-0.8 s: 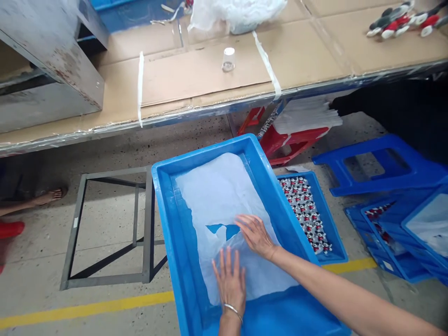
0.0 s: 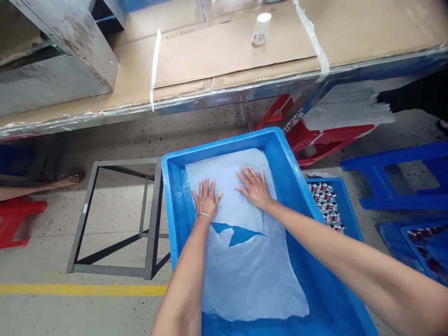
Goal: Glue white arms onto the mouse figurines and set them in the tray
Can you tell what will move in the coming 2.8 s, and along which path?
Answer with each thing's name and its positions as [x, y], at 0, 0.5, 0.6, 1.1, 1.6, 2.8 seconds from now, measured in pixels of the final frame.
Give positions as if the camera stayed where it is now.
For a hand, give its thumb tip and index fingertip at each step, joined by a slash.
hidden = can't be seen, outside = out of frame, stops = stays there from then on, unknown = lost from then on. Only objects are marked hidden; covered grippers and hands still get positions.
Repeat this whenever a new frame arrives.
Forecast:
left hand: [218, 194]/[213, 182] [205, 182]/[198, 172] [205, 182]/[197, 173] [230, 280]/[235, 271] [236, 282]/[238, 267] [228, 267]/[220, 250]
right hand: [240, 188]/[238, 175] [237, 183]/[235, 169] [237, 182]/[236, 168] [251, 255]/[248, 256] [225, 252]/[220, 244] [228, 238]/[230, 235]

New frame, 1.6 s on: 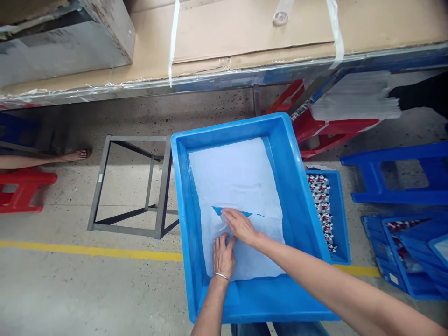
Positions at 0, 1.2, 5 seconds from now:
torn white tissue sheet: [238, 210] [239, 210] [127, 195]
left hand: [231, 247]/[234, 236] [225, 236]/[220, 222] [142, 182]/[142, 173]
right hand: [224, 223]/[220, 217] [228, 212]/[230, 210] [264, 206]/[264, 204]

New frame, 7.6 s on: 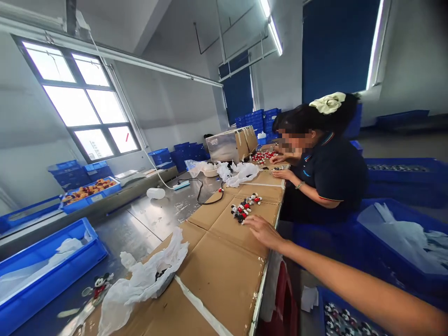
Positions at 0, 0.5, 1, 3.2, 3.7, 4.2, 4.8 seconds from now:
Mickey Mouse figurine with gray megaphone: [240, 215] [244, 231] outside outside outside outside outside
right hand: [243, 228]/[241, 222] [241, 230]/[237, 231] outside [160, 258]/[167, 249] unknown

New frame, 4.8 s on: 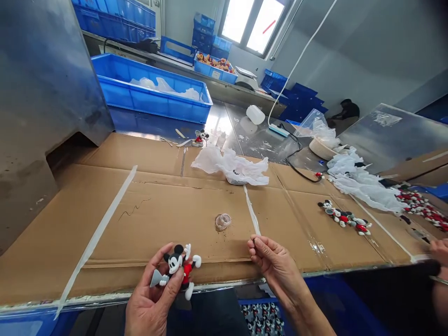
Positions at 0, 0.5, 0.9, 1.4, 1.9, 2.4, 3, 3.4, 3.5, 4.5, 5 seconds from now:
Mickey Mouse figurine with gray megaphone: [180, 268] [180, 269] [180, 269] [180, 269] [187, 276] [211, 296] [193, 280] [182, 277] [181, 277] [179, 275] [191, 289]
tiny black plastic part: [253, 238] [250, 235] [249, 239] [244, 247] [220, 297] [229, 311] [235, 221] [228, 219] [228, 219] [228, 219] [219, 273]
left hand: [184, 264]/[168, 244] [181, 265]/[168, 245] [183, 264]/[168, 245] [184, 261]/[169, 245] [198, 266]/[175, 259] [210, 310]/[192, 271] [196, 275]/[186, 254] [188, 271]/[176, 246] [187, 271]/[174, 246] [185, 272]/[168, 251] [195, 294]/[173, 272]
right hand: [254, 240]/[252, 237] [254, 238]/[251, 235] [252, 241]/[251, 237] [246, 248]/[244, 242] [220, 290]/[217, 295] [228, 307]/[224, 316] [240, 218]/[234, 221] [233, 215]/[228, 219] [232, 215]/[228, 219] [232, 215]/[229, 220] [222, 268]/[220, 272]

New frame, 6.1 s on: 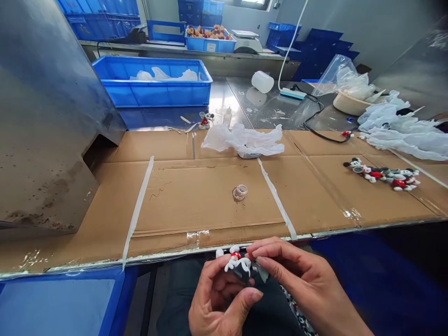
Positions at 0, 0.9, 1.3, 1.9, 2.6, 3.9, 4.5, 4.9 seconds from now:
Mickey Mouse figurine with gray megaphone: [239, 263] [238, 267] [240, 267] [244, 269] [239, 263] [252, 270] [254, 287] [258, 303]
left hand: [258, 286]/[230, 258] [264, 290]/[233, 261] [262, 289]/[234, 266] [264, 287]/[237, 265] [253, 277]/[232, 260] [247, 281]/[240, 258] [247, 289]/[245, 278] [254, 303]/[252, 291]
right hand: [257, 254]/[254, 261] [254, 254]/[252, 264] [250, 258]/[248, 266] [254, 254]/[249, 265] [250, 255]/[248, 257] [259, 261]/[254, 264] [264, 272]/[262, 284] [266, 284]/[267, 307]

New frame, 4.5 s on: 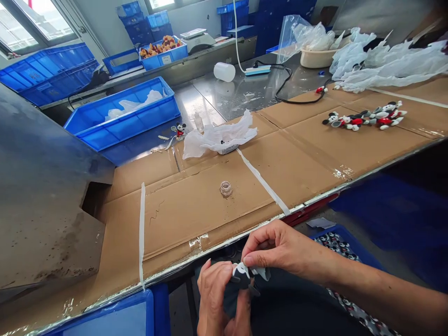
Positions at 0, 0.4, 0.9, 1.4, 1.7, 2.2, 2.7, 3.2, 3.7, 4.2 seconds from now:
Mickey Mouse figurine with gray megaphone: [244, 274] [247, 287] [241, 276] [250, 283] [243, 282] [247, 285] [246, 298] [245, 312] [256, 318] [228, 277]
left hand: [242, 277]/[230, 269] [246, 288]/[238, 278] [244, 283]/[224, 269] [245, 286]/[244, 278] [243, 286]/[220, 270] [244, 285]/[241, 278] unknown
right hand: [238, 260]/[247, 270] [246, 269]/[252, 289] [245, 259]/[247, 277] [251, 269]/[256, 280] [240, 249]/[244, 270] [244, 270]/[250, 278] [264, 308]/[252, 300] [270, 307]/[257, 309] [265, 302]/[264, 316] [241, 261]/[232, 262]

